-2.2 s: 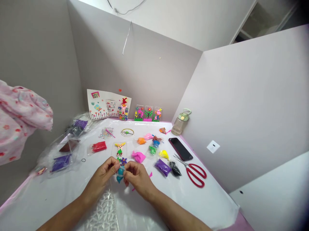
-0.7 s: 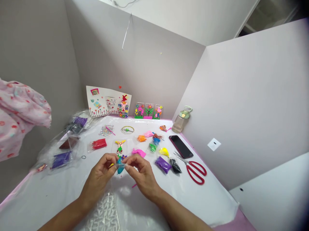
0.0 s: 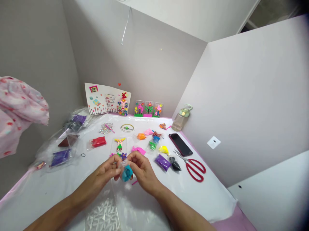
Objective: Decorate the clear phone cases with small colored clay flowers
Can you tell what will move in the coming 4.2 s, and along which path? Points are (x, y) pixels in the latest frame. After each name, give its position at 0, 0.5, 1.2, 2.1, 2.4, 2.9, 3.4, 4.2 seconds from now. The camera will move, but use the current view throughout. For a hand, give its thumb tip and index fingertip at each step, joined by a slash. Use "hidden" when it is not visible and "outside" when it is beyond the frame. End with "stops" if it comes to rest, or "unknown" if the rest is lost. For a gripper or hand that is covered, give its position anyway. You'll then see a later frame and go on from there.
teal clay lump: (127, 173) (122, 187) (133, 173) (126, 175) (126, 179) (118, 183) (124, 166) (138, 151)
clear plastic clay wrapper: (124, 167) (120, 176) (125, 170) (121, 172) (122, 171) (122, 171) (122, 172) (122, 161)
left hand: (122, 164)/(120, 170) (118, 189)/(123, 192) (123, 185)/(127, 179) (124, 184)/(127, 181) (124, 186)/(129, 182) (122, 180)/(122, 185) (123, 170)/(127, 173) (122, 166)/(127, 164)
right hand: (124, 163)/(127, 165) (121, 174)/(124, 173) (125, 163)/(129, 165) (124, 165)/(127, 166) (124, 166)/(127, 167) (124, 167)/(127, 168) (135, 155)/(130, 154) (138, 152)/(135, 148)

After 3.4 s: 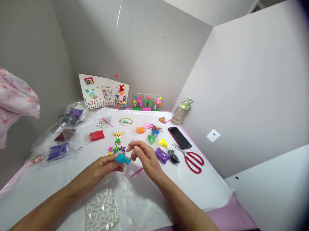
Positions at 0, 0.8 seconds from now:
teal clay lump: (122, 159) (137, 144)
clear plastic clay wrapper: (121, 165) (120, 154)
left hand: (122, 163)/(125, 166) (120, 159)/(126, 157)
right hand: (133, 148)/(129, 148) (136, 146)/(134, 142)

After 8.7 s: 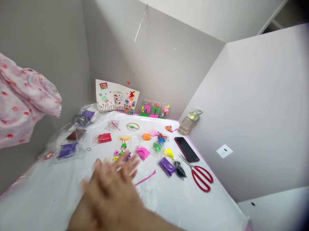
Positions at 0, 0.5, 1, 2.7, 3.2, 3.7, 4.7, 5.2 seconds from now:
teal clay lump: hidden (117, 204) hidden hidden hidden (139, 201) hidden hidden
clear textured phone case: hidden (106, 187) (95, 181) (88, 175) stops
pink sculpting stick: (146, 178) (147, 176) (149, 174) (151, 171) stops
left hand: (136, 177)/(136, 170) (129, 187)/(132, 197) (106, 200)/(112, 191) unknown

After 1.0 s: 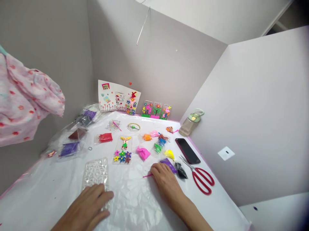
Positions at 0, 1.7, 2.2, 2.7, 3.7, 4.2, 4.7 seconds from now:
clear textured phone case: (95, 181) (89, 175) stops

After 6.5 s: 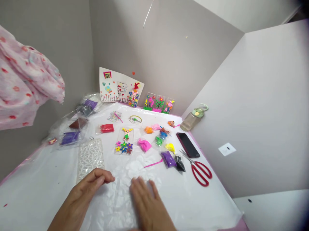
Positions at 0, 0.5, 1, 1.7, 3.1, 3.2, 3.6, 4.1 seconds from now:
teal clay lump: hidden (136, 191) (125, 188) (117, 190) hidden hidden (133, 180) (125, 182)
clear textured phone case: (91, 163) (91, 163) (91, 163) (91, 163) (113, 183) (113, 183) (113, 186) (116, 183)
left hand: (103, 175)/(109, 182) (116, 191)/(118, 188) (117, 194)/(121, 187) (113, 195)/(119, 190) (101, 189)/(104, 185) (102, 187)/(101, 183) (97, 180)/(87, 194) (107, 182)/(96, 188)
right hand: (124, 217)/(124, 197) (135, 195)/(130, 189) (120, 196)/(119, 190) (117, 190)/(117, 194) (128, 175)/(122, 175) (127, 177)/(122, 179) (122, 179)/(117, 183) (117, 189)/(116, 187)

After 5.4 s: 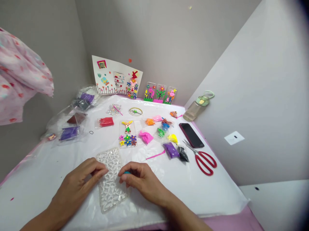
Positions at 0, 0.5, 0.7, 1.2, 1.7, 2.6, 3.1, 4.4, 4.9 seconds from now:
teal clay lump: (127, 173) (128, 171) (130, 170) (127, 170) (127, 175) (129, 180) (131, 176) (132, 182) (134, 174)
clear textured phone case: (112, 179) (112, 179) (112, 179) (112, 179) (112, 179) (103, 188) stops
small teal clay petal: hidden (110, 169) (110, 168) hidden hidden hidden (114, 179) (102, 173) (102, 173)
left hand: (108, 171)/(105, 175) (108, 172)/(111, 169) (108, 171)/(112, 168) (114, 173)/(117, 168) (119, 178)/(121, 181) (101, 174)/(97, 183) (112, 178)/(110, 179) (93, 173)/(97, 167) (89, 175)/(84, 185)
right hand: (121, 178)/(118, 179) (120, 175)/(121, 175) (121, 175)/(120, 175) (121, 174)/(123, 172) (118, 180)/(123, 180) (116, 187)/(117, 193) (117, 185)/(121, 185) (118, 198)/(120, 193) (120, 183)/(124, 183)

